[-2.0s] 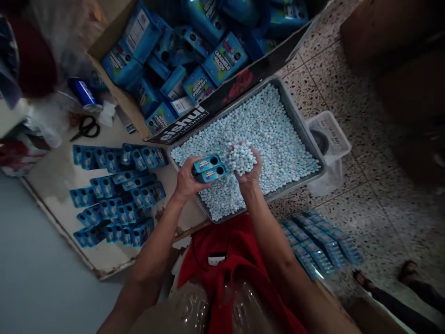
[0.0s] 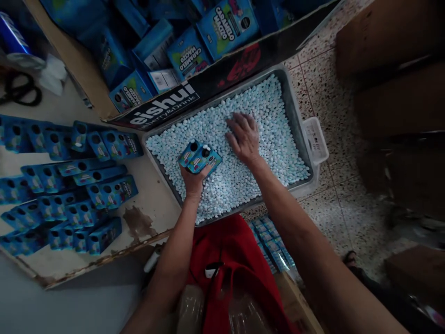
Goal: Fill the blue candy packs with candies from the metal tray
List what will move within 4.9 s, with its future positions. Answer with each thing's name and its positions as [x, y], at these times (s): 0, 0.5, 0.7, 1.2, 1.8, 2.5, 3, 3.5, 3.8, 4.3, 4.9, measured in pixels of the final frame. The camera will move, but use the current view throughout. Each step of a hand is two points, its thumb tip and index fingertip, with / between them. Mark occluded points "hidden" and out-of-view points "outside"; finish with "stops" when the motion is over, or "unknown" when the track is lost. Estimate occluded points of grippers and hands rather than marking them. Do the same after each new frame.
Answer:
pair of blue candy packs: [200, 159] [228, 151] [206, 163] [207, 172] [208, 170] [192, 178] [200, 177] [203, 173] [207, 178] [192, 185] [184, 187]
left hand: [211, 163]/[193, 153] [237, 169]/[219, 144] [214, 179]/[198, 151] [216, 182]/[205, 156] [217, 187]/[201, 160] [203, 186]/[185, 165] [206, 183]/[196, 162] [218, 185]/[200, 161] [219, 189]/[199, 165] [209, 193]/[187, 170] [201, 198]/[181, 172]
right hand: [223, 136]/[224, 127] [249, 138]/[240, 140] [251, 139]/[243, 143] [262, 135]/[231, 149] [213, 194]/[217, 154] [212, 170]/[213, 161] [218, 167]/[202, 173] [248, 171]/[246, 168] [233, 174]/[235, 167] [235, 175]/[237, 172] [215, 152]/[219, 152]

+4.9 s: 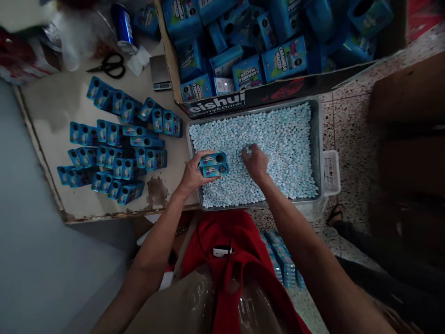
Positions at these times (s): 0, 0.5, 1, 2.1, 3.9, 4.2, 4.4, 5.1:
pair of blue candy packs: [213, 165] [226, 164] [224, 161] [226, 168] [85, 195] stops
blue candy pack: hidden hidden hidden hidden [166, 4] [166, 4] [166, 4] outside
left hand: [222, 179]/[213, 154] [230, 177]/[230, 154] [226, 171]/[226, 148] [227, 178]/[226, 158] [107, 199]/[53, 182] unknown
right hand: [241, 148]/[243, 151] [263, 139]/[257, 146] [284, 135]/[270, 145] [243, 165]/[238, 165] [243, 150]/[242, 148] [250, 64]/[252, 67] [224, 8]/[231, 2] [203, 33]/outside

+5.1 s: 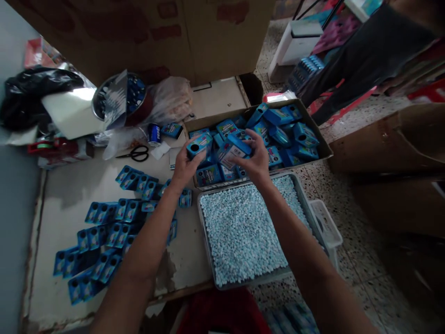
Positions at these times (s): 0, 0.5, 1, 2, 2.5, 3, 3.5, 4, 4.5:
blue candy pack: [199, 146] [224, 187] [243, 198] [254, 219] [243, 264] [221, 231] [221, 230] [254, 231] [278, 234]
blue candy pack: [236, 148] [259, 198] [260, 219] [266, 220] [248, 252] [221, 221] [223, 220] [254, 223] [277, 223]
left hand: [205, 153]/[202, 141] [230, 192]/[223, 179] [250, 206]/[242, 189] [265, 254]/[243, 208] [245, 298]/[252, 243] [226, 234]/[217, 218] [229, 232]/[221, 209] [258, 234]/[254, 210] [285, 251]/[273, 214]
right hand: [227, 156]/[240, 134] [266, 196]/[263, 191] [263, 209]/[267, 214] [265, 219]/[256, 221] unknown

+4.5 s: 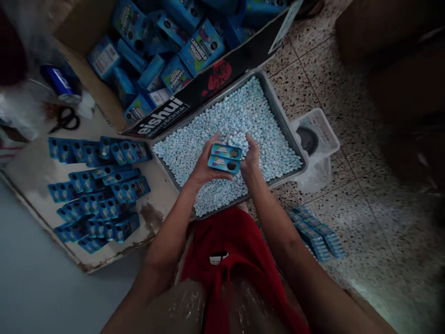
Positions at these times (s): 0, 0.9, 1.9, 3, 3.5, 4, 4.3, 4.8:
blue candy pack: [223, 164] [198, 166] [177, 164] [207, 145] [197, 170] [200, 172] [200, 169] [186, 168]
blue candy pack: [226, 152] [197, 155] [171, 155] [199, 137] [196, 159] [196, 162] [196, 159] [183, 158]
left hand: [232, 179]/[222, 143] [212, 171]/[191, 149] [188, 165]/[163, 156] [218, 144]/[192, 139] [209, 172]/[188, 153] [211, 175]/[189, 157] [212, 176]/[191, 157] [199, 175]/[177, 156]

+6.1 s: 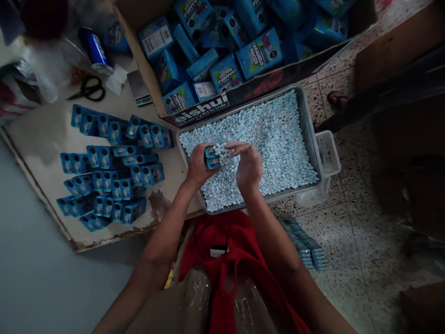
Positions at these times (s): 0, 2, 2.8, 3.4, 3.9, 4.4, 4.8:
blue candy pack: [213, 162] [67, 228] stops
blue candy pack: [213, 151] [76, 225] stops
blue candy pack: hidden [153, 76] [160, 74] [156, 55] [208, 122] [213, 162] [199, 154]
blue candy pack: hidden [167, 16] [177, 4] [198, 82] [217, 139] [215, 174] [201, 165]
right hand: [252, 148]/[236, 158] [221, 153]/[227, 151] [175, 19]/outside [208, 102]/[202, 51] [209, 145]/[220, 127] [230, 161]/[237, 163] [226, 136]/[225, 128]

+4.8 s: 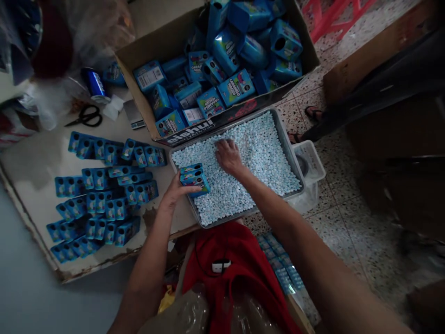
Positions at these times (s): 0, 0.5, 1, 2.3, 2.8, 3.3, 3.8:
blue candy pack: [192, 171] [209, 168] [235, 173] [217, 167] [214, 165] [201, 162] [199, 166]
blue candy pack: [195, 181] [206, 177] [233, 182] [219, 176] [219, 174] [205, 172] [202, 175]
left hand: [201, 189]/[194, 170] [210, 187]/[211, 160] [236, 196]/[238, 165] [220, 183]/[216, 165] [222, 179]/[213, 161] [211, 180]/[198, 161] [204, 182]/[196, 164]
right hand: [217, 152]/[215, 146] [242, 178]/[241, 169] [251, 164]/[243, 163] [263, 155]/[244, 163] [249, 163]/[229, 164] [216, 187]/[217, 172] [226, 157]/[228, 155]

